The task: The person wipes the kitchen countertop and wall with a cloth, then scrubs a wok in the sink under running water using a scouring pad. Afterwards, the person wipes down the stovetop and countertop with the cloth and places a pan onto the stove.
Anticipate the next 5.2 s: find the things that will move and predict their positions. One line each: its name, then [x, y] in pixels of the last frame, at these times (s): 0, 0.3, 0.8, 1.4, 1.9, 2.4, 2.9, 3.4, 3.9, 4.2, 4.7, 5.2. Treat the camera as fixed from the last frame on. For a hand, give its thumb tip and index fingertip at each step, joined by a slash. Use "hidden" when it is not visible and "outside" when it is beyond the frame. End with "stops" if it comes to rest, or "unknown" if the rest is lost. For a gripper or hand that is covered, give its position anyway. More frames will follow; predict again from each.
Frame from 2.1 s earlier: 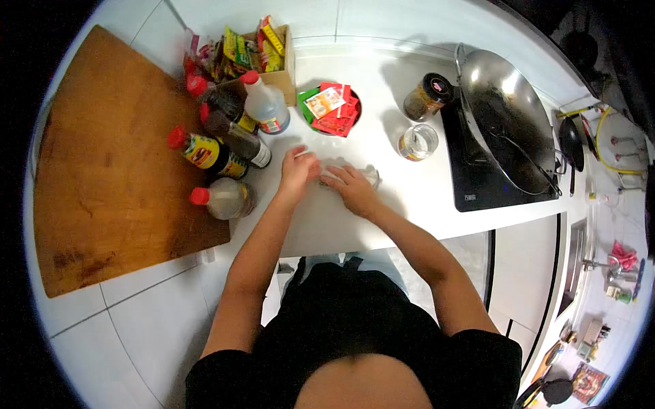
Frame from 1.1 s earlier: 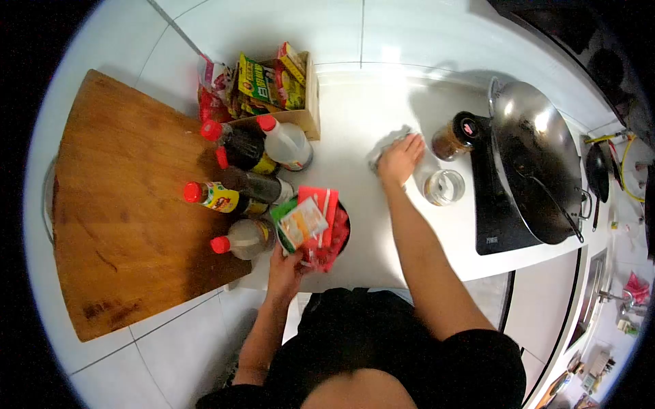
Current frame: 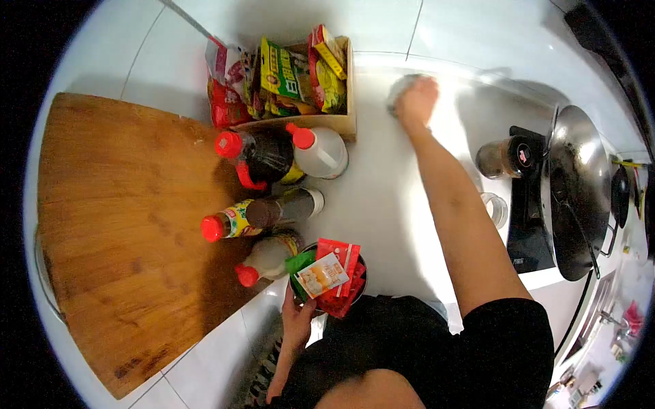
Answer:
white wiping cloth: [409, 95] [387, 141] [378, 253] [355, 261] [318, 275] [379, 305] [434, 283] [442, 282] [435, 288] [435, 288] [435, 288] [444, 254]
metal bowl of sauce packets: [329, 277] [335, 278] [314, 303] [295, 324] [290, 322] [297, 318] [335, 256] stops
small clear open jar with spoon: [493, 211] [493, 211] [493, 211] [493, 211] [493, 211] [493, 211] [493, 211] [493, 211] [473, 197] [382, 182] [361, 192] [361, 190]
glass jar with black lid: [506, 157] [506, 157] [506, 157] [506, 157] [506, 157] [506, 157] [506, 157] [506, 157] [508, 155] [474, 151] [379, 142] [379, 142]
left hand: [313, 299]/[298, 275] [316, 298]/[305, 272] [303, 321]/[295, 302] [295, 341]/[284, 326] [287, 338]/[280, 324] [290, 334]/[284, 317] [326, 275]/[319, 258] [406, 301]/[391, 268] [481, 223]/[475, 180] [397, 209]/[367, 161] [371, 224]/[345, 185] [382, 312]/[382, 297]
right hand: [410, 91]/[424, 78] [376, 138]/[372, 120] [363, 253]/[348, 242] [350, 255]/[337, 249] [315, 279]/[302, 273] [369, 288]/[365, 272] [425, 273]/[424, 258] [433, 269]/[441, 251] [507, 177]/[526, 161] [460, 173]/[479, 150] [395, 178]/[420, 142] [427, 261]/[431, 239]

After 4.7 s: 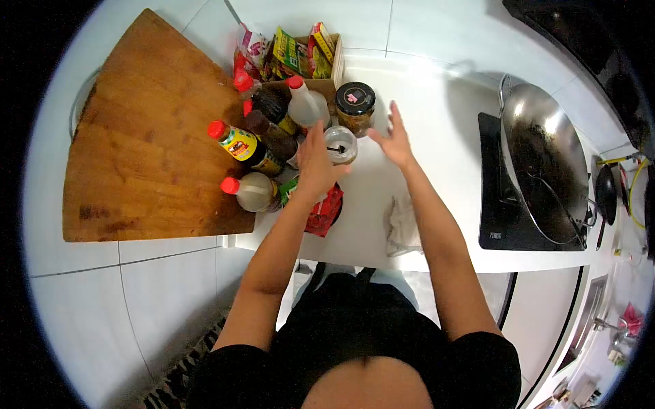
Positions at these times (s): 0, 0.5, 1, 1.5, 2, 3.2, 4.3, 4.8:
white wiping cloth: [402, 227] [414, 203] [403, 228] [438, 199] [476, 188] [399, 80] [465, 194] [489, 189]
left hand: [343, 162]/[323, 121] [352, 260]/[352, 243] [341, 259]/[352, 226] [339, 255]/[350, 223] [342, 257]/[353, 225] [342, 241]/[346, 224] [344, 239]/[350, 223] [344, 259]/[355, 227]
right hand: [367, 132]/[388, 106] [399, 219]/[402, 197] [374, 246]/[380, 221] [414, 216]/[422, 192] [461, 191]/[473, 174] [389, 101]/[386, 82] [430, 206]/[450, 189] [462, 186]/[466, 171]

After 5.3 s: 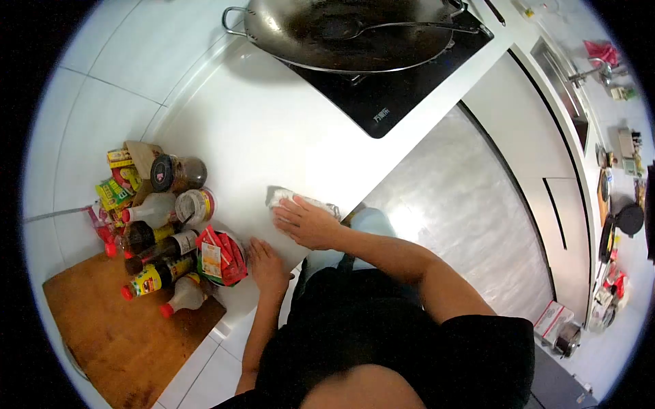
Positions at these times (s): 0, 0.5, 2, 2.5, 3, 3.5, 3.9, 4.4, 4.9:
white wiping cloth: [297, 208] [324, 170] [334, 178] stops
large steel wok: [348, 20] [348, 20] [502, 32] [574, 85] [563, 75] stops
steel ladle: [399, 26] [399, 26] [509, 39] [571, 94] [565, 89] stops
left hand: [288, 272]/[261, 241] [291, 265]/[259, 236] outside [580, 33]/[577, 35] [552, 30]/[551, 32] [548, 32]/[546, 33] [559, 36]/[553, 29] unknown
right hand: [292, 236]/[275, 222] [308, 191]/[316, 159] [550, 68]/[547, 61] [592, 123]/[591, 119] [587, 112]/[585, 110] [586, 107]/[585, 106] [584, 92]/[585, 86] [582, 97]/[580, 91] [587, 90]/[587, 83]

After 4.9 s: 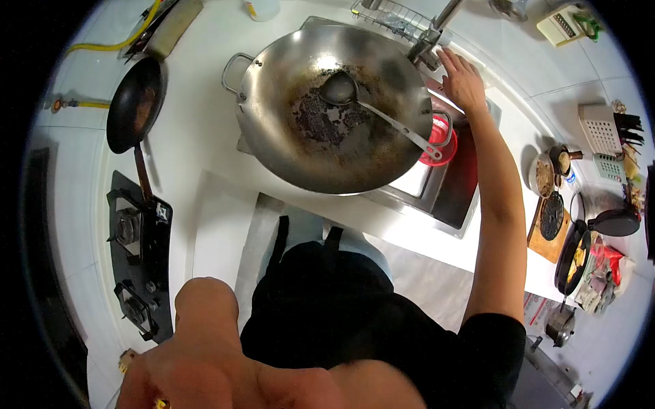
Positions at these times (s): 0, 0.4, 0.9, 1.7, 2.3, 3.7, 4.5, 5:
white wiping cloth: [174, 367] [174, 367] [174, 367] [174, 367] [174, 367] [173, 372] [180, 353] [142, 322]
chrome faucet lever: [434, 60] [431, 62] [430, 74] outside hidden hidden hidden hidden
right hand: [448, 73]/[441, 52] [447, 69]/[445, 61] [452, 93]/[450, 69] [304, 246]/[286, 243] [227, 356]/[231, 352] [176, 381]/[168, 378] [183, 369]/[173, 362] [143, 337]/[134, 331]

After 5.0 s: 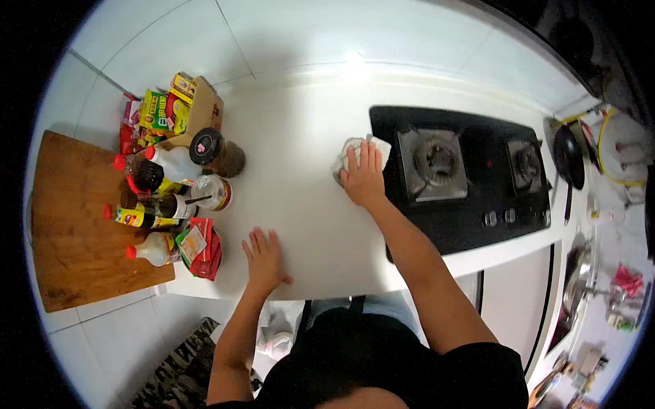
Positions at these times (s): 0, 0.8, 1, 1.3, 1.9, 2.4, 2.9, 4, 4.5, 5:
white wiping cloth: [360, 161] [390, 97] [418, 97] [320, 97] [444, 107] [368, 95] [322, 114] [313, 75] [413, 82] [280, 94]
right hand: [344, 172]/[353, 148] [389, 101]/[377, 91] [419, 103]/[405, 95] [317, 101]/[314, 98] [437, 103]/[434, 98] [391, 78]/[379, 71] [319, 119]/[305, 104] [311, 85]/[293, 87] [424, 88]/[410, 83] [282, 100]/[263, 101]

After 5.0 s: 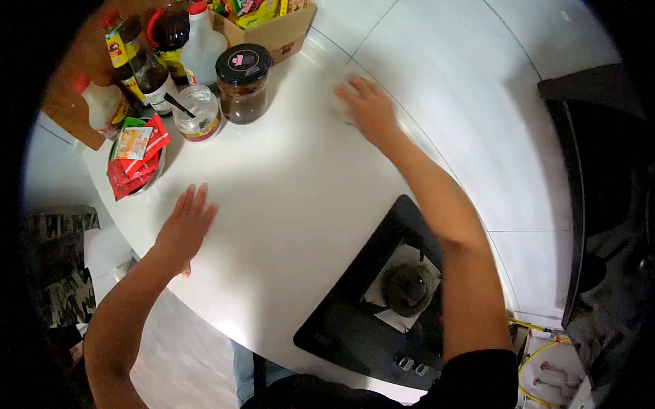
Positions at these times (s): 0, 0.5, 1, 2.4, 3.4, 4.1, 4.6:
white wiping cloth: [354, 100] [430, 191] [457, 171] [470, 205] [446, 142] [446, 120] [514, 216]
right hand: [353, 108]/[338, 89] [431, 208]/[426, 187] [453, 190]/[455, 173] [464, 217]/[466, 205] [439, 150]/[440, 138] [439, 114]/[440, 114] [506, 216]/[514, 210]

